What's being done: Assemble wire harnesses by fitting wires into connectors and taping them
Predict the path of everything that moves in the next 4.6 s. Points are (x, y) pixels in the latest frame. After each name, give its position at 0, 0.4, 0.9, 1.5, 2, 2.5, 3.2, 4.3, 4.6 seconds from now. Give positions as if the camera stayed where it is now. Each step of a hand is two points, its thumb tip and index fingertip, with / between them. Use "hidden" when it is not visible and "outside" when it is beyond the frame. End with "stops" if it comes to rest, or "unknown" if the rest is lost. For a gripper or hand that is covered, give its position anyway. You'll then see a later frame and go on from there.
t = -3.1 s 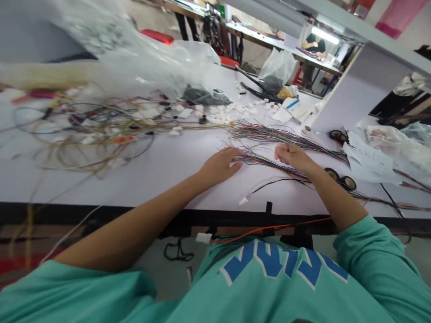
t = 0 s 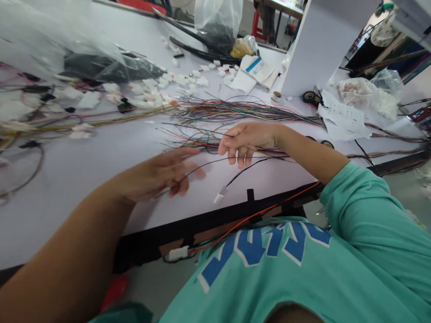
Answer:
white connector with orange and black wires: (178, 254) (178, 254) (178, 254) (178, 254) (178, 254) (168, 244) (160, 217) (164, 213) (171, 210)
thin black wire: (209, 163) (215, 163) (210, 179) (224, 165) (175, 177) (167, 208) (191, 208) (190, 207) (196, 202)
left hand: (197, 162)/(199, 156) (187, 169)/(184, 170) (190, 149)/(191, 150) (201, 170)/(199, 178) (149, 206)/(154, 204) (182, 244)/(183, 234) (164, 221)/(168, 209) (176, 210)/(175, 204) (181, 209)/(180, 202)
right hand: (219, 149)/(223, 155) (228, 149)/(230, 153) (237, 164)/(243, 167) (229, 127)/(222, 125) (184, 177)/(181, 184) (177, 206)/(179, 206) (202, 200)/(209, 205) (191, 203)/(202, 205) (193, 201)/(204, 203)

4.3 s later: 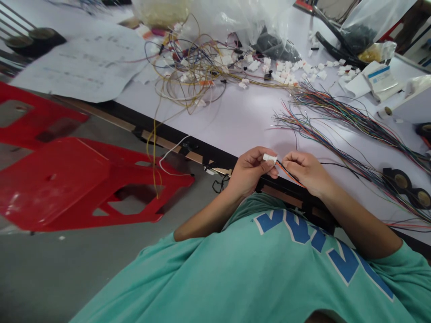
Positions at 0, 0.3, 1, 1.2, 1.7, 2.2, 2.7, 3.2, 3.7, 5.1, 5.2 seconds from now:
white connector with orange and black wires: (270, 159) (271, 160) (274, 161) (268, 148) (280, 129) (304, 143) (323, 174) (388, 151) (405, 183) outside outside
small black tape roll: (420, 197) (420, 197) (420, 197) (420, 197) (420, 197) (420, 197) (420, 197) (420, 197) (420, 197) (428, 190) (425, 187)
thin black wire: (288, 166) (289, 165) (291, 167) (285, 159) (305, 152) hidden hidden hidden hidden hidden hidden
left hand: (280, 162)/(274, 158) (280, 163)/(276, 158) (281, 164)/(278, 159) (275, 154)/(274, 147) (300, 141)/(295, 134) (325, 157)/(318, 159) (327, 203)/(325, 208) (387, 180)/(365, 176) (398, 191)/(373, 182) (408, 178)/(383, 174) (409, 178)/(384, 175)
right hand: (282, 164)/(286, 171) (282, 164)/(285, 170) (281, 162)/(279, 168) (284, 163)/(274, 161) (304, 160)/(295, 166) (327, 163)/(326, 159) (343, 147)/(349, 149) (359, 140)/(352, 132) (408, 171)/(390, 170) (426, 198)/(415, 188) outside/(416, 184)

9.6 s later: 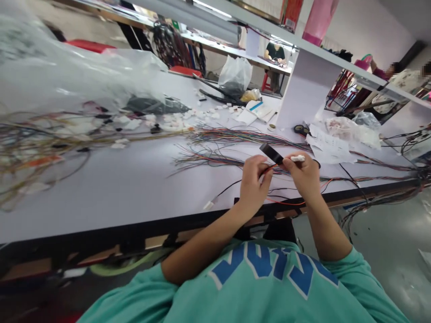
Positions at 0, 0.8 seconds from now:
left hand: (273, 169)/(266, 162) (284, 186)/(259, 155)
right hand: (283, 160)/(285, 161) (288, 163)/(293, 165)

